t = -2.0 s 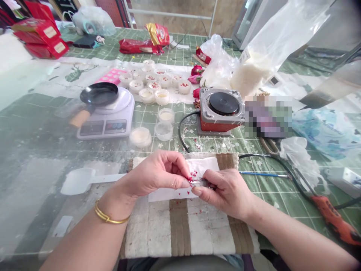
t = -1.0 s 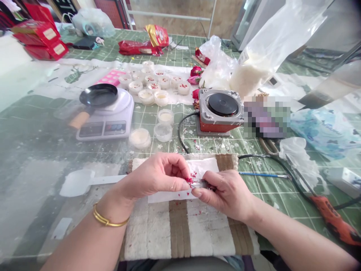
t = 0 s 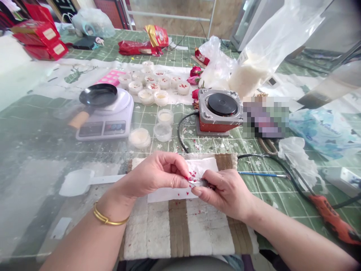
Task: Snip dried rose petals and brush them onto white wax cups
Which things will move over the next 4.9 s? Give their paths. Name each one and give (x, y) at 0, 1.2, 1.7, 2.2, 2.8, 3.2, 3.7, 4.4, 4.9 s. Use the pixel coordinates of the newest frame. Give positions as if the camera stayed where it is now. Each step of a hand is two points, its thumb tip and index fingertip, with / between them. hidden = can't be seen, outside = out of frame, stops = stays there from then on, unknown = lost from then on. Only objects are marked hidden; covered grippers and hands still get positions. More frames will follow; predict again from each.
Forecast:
red-handled thread snips: (205, 183) (205, 182) (205, 183) (205, 181) (203, 177) (212, 174) (222, 175) (265, 202) (265, 201)
dried red rose petal: (188, 178) (188, 179) (189, 178) (188, 178) (183, 171) (186, 175) (184, 167) (167, 160) (130, 169)
left hand: (189, 187)/(189, 181) (189, 186)/(187, 180) (189, 185)/(188, 181) (189, 182)/(188, 179) (180, 172)/(181, 174) (183, 177)/(185, 178) (182, 171)/(184, 172) (169, 166)/(167, 162) (128, 173)/(132, 172)
right hand: (194, 191)/(216, 192) (194, 190)/(214, 192) (193, 190)/(212, 190) (195, 187)/(213, 191) (206, 177)/(207, 177) (211, 179)/(216, 182) (224, 182)/(229, 186) (264, 211)/(255, 195) (264, 204)/(254, 188)

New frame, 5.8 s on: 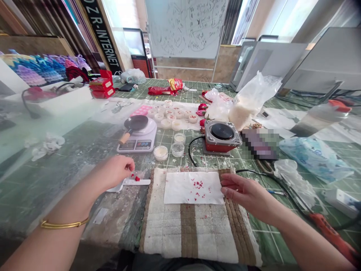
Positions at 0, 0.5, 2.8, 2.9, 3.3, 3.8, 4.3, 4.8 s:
white paper tissue: (193, 187) (193, 187) (155, 142) (154, 143) (154, 142) (190, 173) (212, 185) (212, 185)
left hand: (132, 171)/(130, 174) (162, 177)/(163, 172) (136, 148)/(134, 148) (136, 148)/(134, 148) (135, 149)/(132, 150) (155, 171)/(150, 167) (157, 162)/(153, 142) (171, 156)/(165, 137)
right hand: (223, 187)/(216, 179) (228, 189)/(223, 175) (174, 147)/(173, 149) (174, 147)/(173, 149) (176, 148)/(175, 150) (226, 165)/(227, 163) (229, 193)/(221, 189) (288, 175)/(284, 172)

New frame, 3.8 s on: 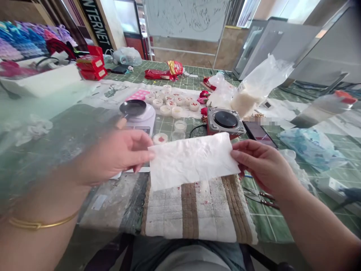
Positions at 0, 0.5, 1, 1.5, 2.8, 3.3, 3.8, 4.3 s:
white paper tissue: (193, 160) (213, 172) stops
white wax cup: (160, 139) (160, 139) (163, 140) hidden (202, 155) stops
blue paintbrush: (277, 177) (277, 177) (277, 177) (262, 174) hidden (271, 118) (273, 110) (281, 135)
left hand: (156, 157)/(150, 153) (156, 149)/(151, 129) (171, 144)/(165, 124) unknown
right hand: (232, 152)/(231, 151) (230, 180)/(222, 176) (291, 163)/(286, 160) (273, 181)/(260, 178) unknown

